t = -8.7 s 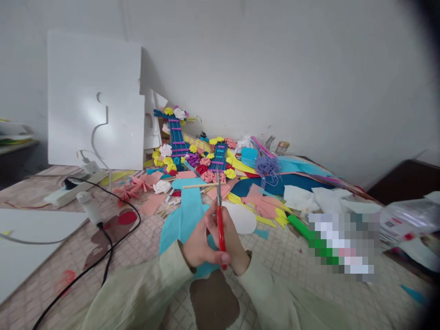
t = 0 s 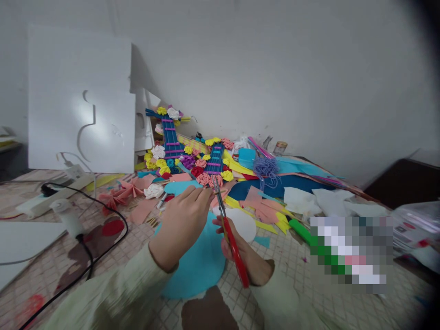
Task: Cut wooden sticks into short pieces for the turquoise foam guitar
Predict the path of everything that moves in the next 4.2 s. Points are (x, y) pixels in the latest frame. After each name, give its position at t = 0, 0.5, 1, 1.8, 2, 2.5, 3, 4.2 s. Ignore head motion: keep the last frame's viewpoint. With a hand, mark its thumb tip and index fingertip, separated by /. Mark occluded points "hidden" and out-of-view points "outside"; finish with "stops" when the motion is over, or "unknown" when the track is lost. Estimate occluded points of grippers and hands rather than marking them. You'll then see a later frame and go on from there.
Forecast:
scissors with red and yellow handles: (226, 223) (215, 220) (218, 222) (215, 221) (216, 219) (215, 223) hidden (225, 225)
thin wooden stick: (214, 192) (207, 186) (211, 187) (209, 187) (210, 187) (207, 187) (206, 180) (212, 195)
left hand: (213, 199)/(211, 199) (202, 187)/(204, 185) (206, 190)/(206, 195) (205, 189)/(206, 191) (207, 191)/(205, 193) (203, 191)/(198, 200) (205, 187)/(204, 190) (211, 201)/(208, 206)
right hand: (216, 243)/(214, 222) (236, 306)/(212, 221) (233, 299)/(220, 219) (236, 314)/(215, 226) (235, 315)/(214, 221) (231, 301)/(217, 224) unknown

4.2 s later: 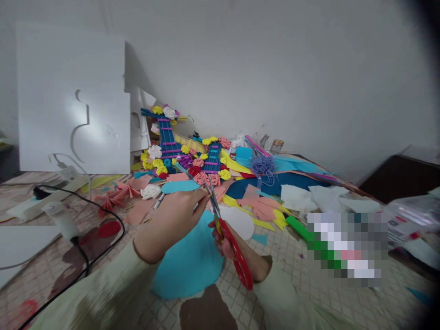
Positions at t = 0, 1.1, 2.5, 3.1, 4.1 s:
scissors with red and yellow handles: (222, 224) (226, 225) (227, 228) (228, 229) (232, 229)
thin wooden stick: (208, 194) (211, 197) (214, 202) (216, 202) (217, 195)
left hand: (207, 200)/(204, 205) (204, 206)/(209, 204) (209, 207)/(207, 210) (201, 210)/(209, 209) (207, 202)/(207, 200)
right hand: (220, 237)/(213, 230) (218, 231)/(221, 240) (217, 248)/(223, 242) (217, 242)/(221, 242) (222, 237)/(216, 232)

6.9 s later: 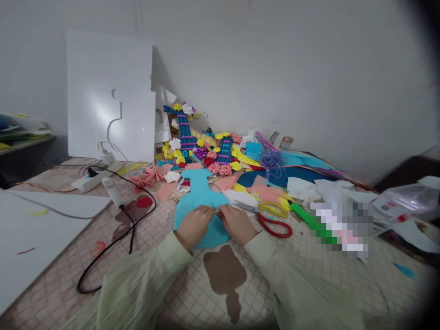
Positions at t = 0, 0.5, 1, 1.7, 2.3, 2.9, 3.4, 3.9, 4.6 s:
thin wooden stick: (217, 211) (218, 214) (210, 206) (188, 190) (176, 193) hidden hidden hidden hidden
short wooden stick: hidden hidden hidden hidden hidden hidden hidden (174, 196) (184, 190)
left hand: (209, 216)/(214, 218) (212, 219)/(217, 218) (210, 206)/(215, 205) (196, 195)/(194, 197) (178, 198)/(174, 201) (177, 204)/(179, 202) (178, 206)/(181, 202) (178, 204)/(180, 202) (186, 189)/(192, 193)
right hand: (219, 214)/(220, 215) (221, 217)/(221, 219) (224, 208)/(225, 217) (221, 216)/(220, 218) (228, 213)/(227, 217) (229, 213)/(228, 216) (229, 213)/(228, 216) (229, 214)/(228, 216) (239, 209)/(237, 210)

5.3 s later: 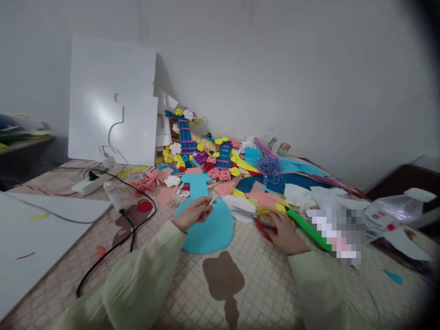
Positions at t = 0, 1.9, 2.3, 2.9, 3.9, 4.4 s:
scissors with red and yellow handles: (261, 220) hidden hidden (239, 199) stops
short wooden stick: (212, 202) (212, 172) (225, 163) (228, 177) stops
left hand: (213, 207)/(215, 204) (213, 172)/(214, 177) (217, 169)/(221, 165) (226, 181)/(230, 180) stops

